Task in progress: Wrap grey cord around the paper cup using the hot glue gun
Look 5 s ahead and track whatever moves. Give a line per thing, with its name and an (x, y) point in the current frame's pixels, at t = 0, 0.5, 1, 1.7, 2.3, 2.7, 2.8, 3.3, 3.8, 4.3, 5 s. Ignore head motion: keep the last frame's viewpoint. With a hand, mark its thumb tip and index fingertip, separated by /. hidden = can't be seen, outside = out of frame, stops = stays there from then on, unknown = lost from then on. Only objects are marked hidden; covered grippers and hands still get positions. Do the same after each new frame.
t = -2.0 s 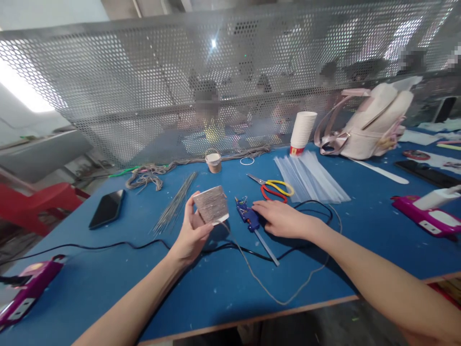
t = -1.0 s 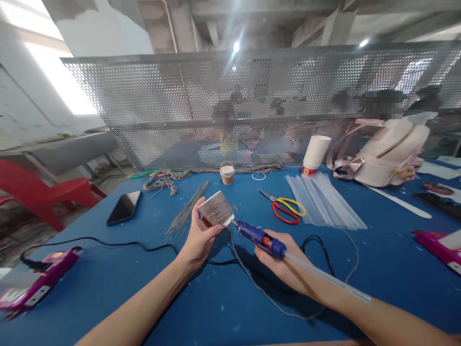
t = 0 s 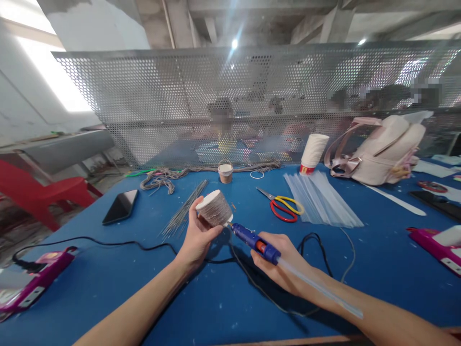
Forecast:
cord-wrapped paper cup: (215, 210) (215, 211) (215, 210) (216, 211) (214, 211) (215, 211) (215, 211) (218, 212) (212, 208) (212, 207) (217, 201)
blue hot glue gun: (256, 243) (256, 244) (257, 243) (259, 236) (262, 232) (262, 232) (262, 230) (256, 245) (259, 224) (257, 228) (278, 227)
grey cord: (274, 303) (274, 304) (275, 304) (276, 305) (276, 305) (276, 305) (276, 305) (277, 305) (280, 307) (284, 313) (275, 289)
left hand: (224, 225)/(203, 199) (223, 225)/(204, 199) (222, 226)/(205, 199) (221, 226)/(207, 198) (218, 227)/(212, 199) (218, 228)/(214, 200) (217, 227)/(214, 200) (224, 227)/(209, 198) (218, 222)/(206, 198) (220, 224)/(202, 194) (227, 218)/(206, 189)
right hand: (254, 253)/(265, 258) (255, 252)/(267, 257) (256, 251)/(268, 256) (258, 246)/(268, 253) (259, 245)/(270, 250) (258, 245)/(270, 250) (258, 244)/(270, 249) (253, 256)/(266, 260) (272, 231)/(265, 228) (268, 224)/(254, 217) (228, 226)/(231, 222)

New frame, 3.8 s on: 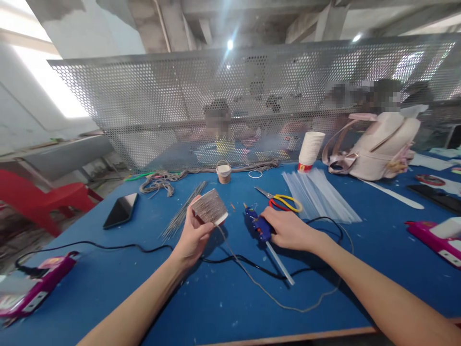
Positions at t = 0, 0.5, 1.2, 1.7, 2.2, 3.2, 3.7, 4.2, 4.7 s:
blue hot glue gun: (258, 223) (255, 228) (276, 228) stops
grey cord: (279, 305) (283, 311) (274, 287) (278, 287) (279, 292) stops
left hand: (217, 222)/(204, 199) (218, 225)/(200, 196) (225, 219)/(204, 190) (222, 224)/(204, 202) (221, 229)/(206, 209) stops
right hand: (272, 230)/(264, 228) (267, 223)/(253, 216) (227, 226)/(230, 222) (229, 226)/(228, 231) (229, 230)/(225, 234) (230, 228)/(231, 233) stops

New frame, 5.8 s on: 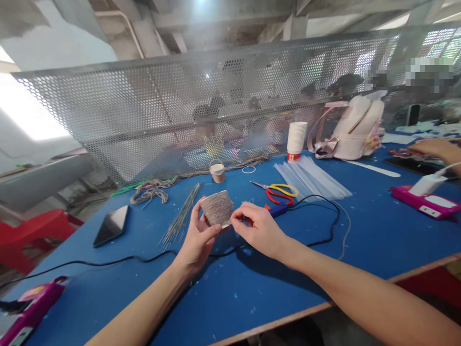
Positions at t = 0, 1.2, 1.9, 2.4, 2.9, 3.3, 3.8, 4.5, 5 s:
blue hot glue gun: (277, 210) (277, 210) (277, 210) (277, 210) (277, 210) (257, 216) (281, 177) (261, 229) (256, 234)
grey cord: (291, 270) (292, 268) (343, 254) (337, 260) (317, 252) (287, 258) (272, 278) (270, 277) (268, 277)
left hand: (223, 224)/(207, 200) (220, 225)/(203, 198) (226, 225)/(220, 204) (220, 222)/(197, 195) (216, 222)/(195, 195) (218, 222)/(198, 195) (217, 220)/(201, 197) stops
right hand: (233, 222)/(233, 229) (232, 222)/(235, 221) (233, 222)/(233, 218) (233, 229)/(228, 235) (244, 312)/(238, 300) (273, 218)/(258, 219) (274, 198)/(262, 183) (258, 241)/(264, 243) (256, 247)/(263, 246)

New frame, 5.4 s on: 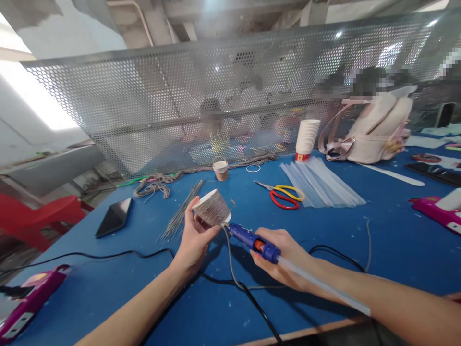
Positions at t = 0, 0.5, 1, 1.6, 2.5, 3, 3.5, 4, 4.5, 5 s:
blue hot glue gun: (255, 243) (254, 244) (259, 238) (260, 235) (260, 235) (259, 240) (260, 234) (261, 231) (259, 236) (266, 219)
left hand: (223, 224)/(199, 198) (222, 224)/(199, 198) (220, 225)/(200, 197) (221, 225)/(201, 197) (220, 226)/(202, 196) (219, 226)/(202, 195) (218, 226)/(203, 195) (217, 226)/(202, 194) (218, 225)/(203, 194) (209, 224)/(198, 192)
right hand: (255, 254)/(264, 253) (255, 255)/(264, 255) (257, 248)/(268, 251) (257, 245)/(271, 249) (258, 244)/(271, 250) (257, 248)/(270, 251) (260, 245)/(273, 250) (259, 243)/(272, 248) (258, 247)/(270, 251) (270, 229)/(267, 224)

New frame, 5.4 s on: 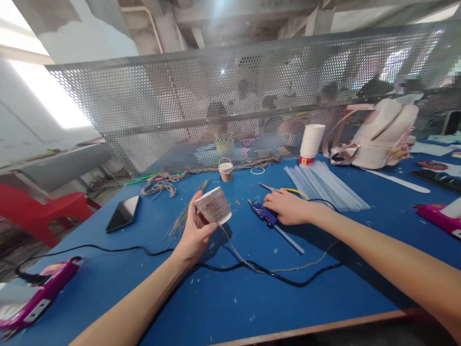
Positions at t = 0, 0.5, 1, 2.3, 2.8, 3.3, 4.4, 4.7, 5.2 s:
cord-wrapped paper cup: (214, 207) (217, 208) (224, 213) (226, 214) (226, 214) (226, 216) stops
grey cord: (277, 271) (258, 272) (322, 257) (320, 251) (320, 248) stops
left hand: (220, 222)/(203, 193) (227, 228)/(203, 196) (232, 230)/(214, 202) (231, 232)/(213, 198) (234, 234)/(215, 200) (232, 233)/(217, 202) (228, 231)/(217, 199) (229, 231)/(219, 199) (236, 234)/(220, 199)
right hand: (281, 212)/(269, 212) (226, 245)/(229, 237) (238, 232)/(238, 236) (243, 228)/(247, 233) (243, 230)/(245, 236) (244, 227)/(247, 235) (246, 231)/(247, 234) (244, 231)/(246, 234) (243, 234)/(244, 238)

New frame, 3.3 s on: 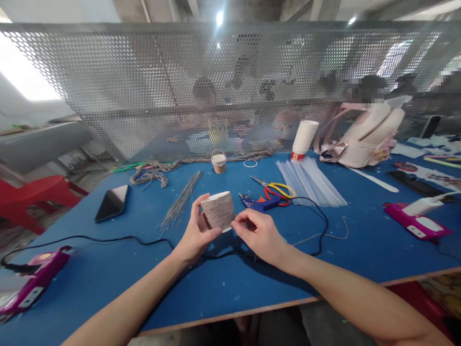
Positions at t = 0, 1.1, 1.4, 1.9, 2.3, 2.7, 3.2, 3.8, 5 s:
cord-wrapped paper cup: (218, 211) (219, 211) (220, 211) (220, 212) (221, 210) (220, 210) (215, 207) (209, 201) (209, 202)
blue hot glue gun: (260, 205) (260, 205) (260, 205) (260, 205) (260, 205) (260, 205) (260, 205) (252, 205) (254, 228)
grey cord: (303, 241) (302, 241) (302, 241) (302, 241) (303, 240) (303, 240) (293, 246) (273, 255) (265, 264)
left hand: (223, 228)/(209, 197) (220, 226)/(209, 194) (220, 226)/(211, 194) (227, 228)/(212, 194) (226, 227)/(209, 193) (226, 228)/(209, 194) (222, 223)/(202, 192) (217, 216)/(196, 189) (219, 215)/(197, 193)
right hand: (234, 223)/(236, 229) (236, 226)/(237, 229) (234, 226)/(236, 229) (233, 228)/(234, 232) (233, 226)/(234, 230) (234, 225)/(234, 229) (225, 255)/(223, 258) (264, 217)/(252, 212) (251, 236)/(257, 241)

